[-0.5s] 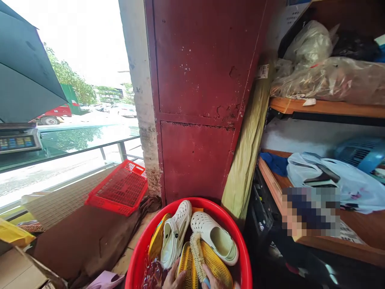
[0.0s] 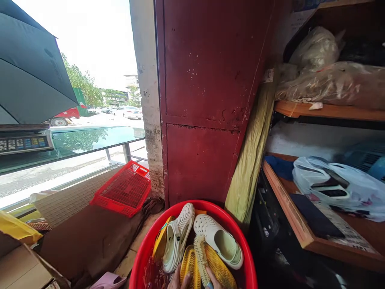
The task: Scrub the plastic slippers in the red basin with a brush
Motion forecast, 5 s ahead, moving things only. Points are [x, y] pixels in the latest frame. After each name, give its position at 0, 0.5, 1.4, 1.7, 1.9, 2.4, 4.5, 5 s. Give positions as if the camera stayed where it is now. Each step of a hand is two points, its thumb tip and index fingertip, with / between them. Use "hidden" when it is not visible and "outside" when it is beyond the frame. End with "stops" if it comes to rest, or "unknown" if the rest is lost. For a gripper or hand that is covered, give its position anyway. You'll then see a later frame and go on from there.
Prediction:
scrub brush with blue handle: [202, 260] [201, 256] [202, 274] [194, 253] [213, 245] [232, 248] [227, 254] [227, 255]
yellow plastic slipper: hidden [189, 282] [182, 265] [184, 277] [184, 256] outside stops
yellow plastic slipper: [220, 268] [220, 268] [220, 268] [220, 268] [220, 268] [220, 268] [208, 260] [192, 251]
small yellow and blue clog: hidden [233, 284] [233, 284] [233, 284] [233, 284] [201, 211] [198, 225] [198, 225]
right hand: [201, 267]/[202, 256] [208, 281]/[203, 263] outside/[204, 282] [211, 282]/[202, 260] [220, 271]/[214, 253] [231, 258]/[230, 247] [228, 271]/[226, 253] [228, 272]/[226, 253]

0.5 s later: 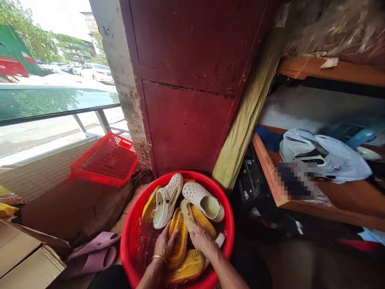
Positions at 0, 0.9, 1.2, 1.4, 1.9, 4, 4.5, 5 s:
scrub brush with blue handle: [188, 218] [189, 232] [182, 217] [200, 210] [216, 210] [212, 215] stops
yellow plastic slipper: [177, 238] [169, 227] [171, 238] [170, 221] [209, 252] stops
yellow plastic slipper: [204, 222] [204, 222] [204, 222] [204, 222] [204, 222] [194, 225] [178, 219] [187, 218]
small yellow and blue clog: [217, 243] [217, 243] [217, 243] [217, 243] [188, 183] [186, 194] stops
left hand: [177, 232]/[175, 224] [163, 219]/[165, 217] [169, 220]/[172, 217] [163, 210]/[164, 207] [185, 196]/[183, 187] [183, 242]/[187, 211] [170, 212]/[168, 217] [174, 212]/[174, 213]
right hand: [195, 235]/[190, 223] [197, 255]/[191, 237] [196, 237]/[189, 222] [205, 229]/[200, 215] [215, 218]/[215, 210] [212, 227]/[211, 214] stops

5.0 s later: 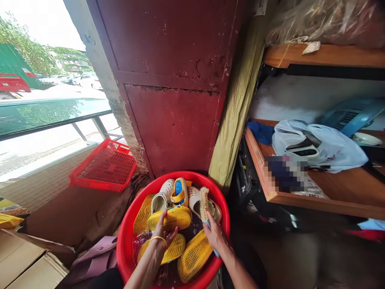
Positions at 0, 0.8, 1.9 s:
scrub brush with blue handle: [206, 212] [189, 225] [182, 210]
yellow plastic slipper: [170, 219] [163, 223] [160, 234]
left hand: [167, 212]/[167, 214] [167, 228]/[163, 218] [158, 224]/[159, 213]
right hand: [206, 225]/[206, 211] [192, 248]/[188, 230] [174, 215]/[179, 203]

